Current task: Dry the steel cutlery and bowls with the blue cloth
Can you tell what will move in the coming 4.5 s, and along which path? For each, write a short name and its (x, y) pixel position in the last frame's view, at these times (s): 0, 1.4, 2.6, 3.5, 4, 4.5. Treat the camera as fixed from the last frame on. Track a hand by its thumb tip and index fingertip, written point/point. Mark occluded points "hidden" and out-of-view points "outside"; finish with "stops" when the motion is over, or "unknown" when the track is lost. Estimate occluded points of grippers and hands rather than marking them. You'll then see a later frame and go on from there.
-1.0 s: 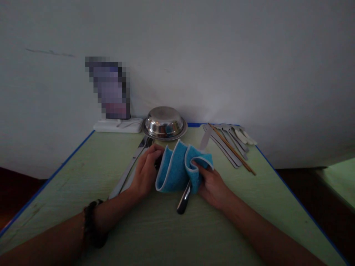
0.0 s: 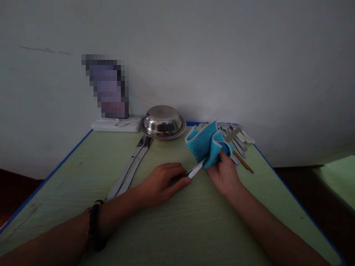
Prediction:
blue cloth with white trim: (209, 144) (184, 162) (175, 174) (175, 174) (174, 175) (199, 146)
steel table knife: (213, 153) (182, 124) (218, 143) (216, 147) stops
steel table knife: (126, 168) (126, 168) (126, 168) (115, 177) (101, 179) (160, 163)
left hand: (189, 178)/(186, 184) (138, 128)/(138, 146) (151, 150)/(146, 153) (132, 161)/(118, 169) (134, 154)/(121, 168) (174, 151)/(168, 164)
right hand: (216, 144)/(216, 144) (200, 154)/(200, 160) (218, 137)/(213, 131) (187, 146)/(186, 140) (175, 173)/(174, 150) (213, 140)/(211, 134)

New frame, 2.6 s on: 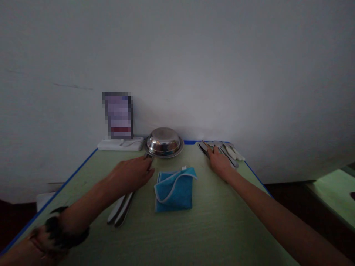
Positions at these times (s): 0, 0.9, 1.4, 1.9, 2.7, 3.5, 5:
blue cloth with white trim: (175, 191) (175, 191) (174, 192) (197, 164) (191, 174) (180, 173) (227, 167)
steel table knife: (122, 198) (121, 195) (113, 197) (165, 181) (171, 179) (173, 185) (207, 178)
left hand: (155, 169)/(149, 171) (135, 179)/(123, 187) (140, 172)/(129, 185) (176, 169)/(170, 181) (179, 175)/(176, 183) (179, 187)/(176, 195) (185, 202)/(188, 206)
right hand: (213, 155)/(208, 149) (186, 164)/(185, 158) (176, 190)/(175, 168) (208, 159)/(206, 153) (192, 181)/(197, 180) (186, 171)/(183, 170) (233, 152)/(230, 166)

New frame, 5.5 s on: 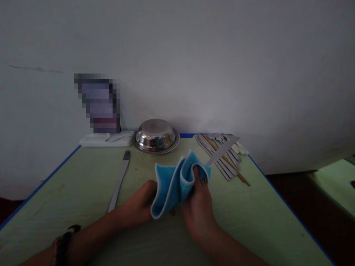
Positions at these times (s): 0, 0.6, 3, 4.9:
blue cloth with white trim: (179, 183) (227, 157) (212, 125) (177, 151)
steel table knife: (194, 176) (203, 180) (186, 146) (182, 129)
left hand: (172, 209)/(169, 213) (178, 204)/(162, 214) (164, 169)/(158, 185) (160, 171)/(160, 168)
right hand: (194, 168)/(187, 173) (232, 146)/(231, 157) (229, 101)/(209, 115) (180, 120)/(167, 135)

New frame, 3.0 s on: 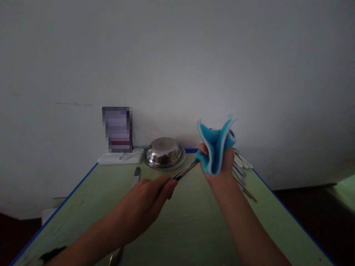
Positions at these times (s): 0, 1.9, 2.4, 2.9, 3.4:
blue cloth with white trim: (215, 146) (186, 169) (194, 199) (192, 202) (199, 201)
steel table knife: (194, 164) (189, 149) (164, 165) (169, 173) (170, 175)
left hand: (176, 185)/(170, 200) (172, 187)/(171, 184) (148, 152)/(149, 161) (169, 175)/(167, 175) (166, 178)/(167, 177)
right hand: (228, 126)/(212, 137) (187, 142)/(176, 153) (176, 181)/(176, 189) (176, 189)/(176, 190) (181, 187)/(182, 185)

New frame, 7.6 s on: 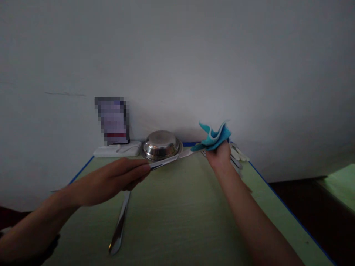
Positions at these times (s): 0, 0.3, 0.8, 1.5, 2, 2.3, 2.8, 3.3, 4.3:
blue cloth with white trim: (214, 137) (211, 157) (175, 198) (173, 190) (172, 186) (169, 188) (167, 189) (204, 169) (193, 163)
steel table knife: (178, 157) (184, 159) (187, 164) (219, 166) (216, 165) (207, 168) (207, 168) hidden hidden
steel table knife: (125, 202) (125, 202) (125, 202) (125, 202) (125, 202) (125, 202) (113, 211) (135, 208) (183, 185)
left hand: (150, 172)/(138, 186) (161, 172)/(150, 186) (176, 178)/(171, 190) (180, 197)/(179, 193) (179, 193)/(178, 187) (161, 171)/(157, 173) (129, 201)/(119, 211) (141, 205)/(142, 204) (179, 186)/(181, 200)
right hand: (222, 133)/(220, 132) (215, 150)/(214, 152) (190, 170)/(185, 172) (218, 155)/(217, 154) (213, 156)/(214, 153) (205, 160)/(207, 154) (173, 195)/(172, 179) (215, 160)/(213, 156) (204, 165)/(206, 163)

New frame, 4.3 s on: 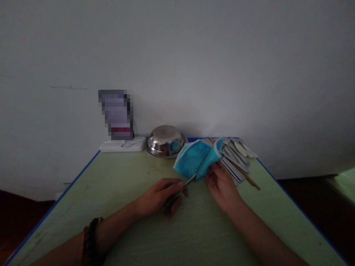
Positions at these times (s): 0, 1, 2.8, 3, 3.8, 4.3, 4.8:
blue cloth with white trim: (199, 158) (215, 156) (216, 159) (198, 166) (198, 176) (229, 159) (219, 169)
steel table knife: (190, 181) (210, 176) (209, 179) (202, 181) (202, 182) (211, 180) (210, 182)
left hand: (184, 181)/(186, 196) (194, 197)/(192, 204) (191, 196)/(190, 197) (189, 196)/(184, 211) (189, 196)/(181, 212) (194, 199)/(184, 217) (193, 197)/(184, 216)
right hand: (210, 161)/(212, 158) (230, 151)/(222, 154) (227, 154)/(223, 151) (210, 165)/(206, 161) (209, 165)/(203, 168) (233, 152)/(233, 159) (223, 160)/(219, 170)

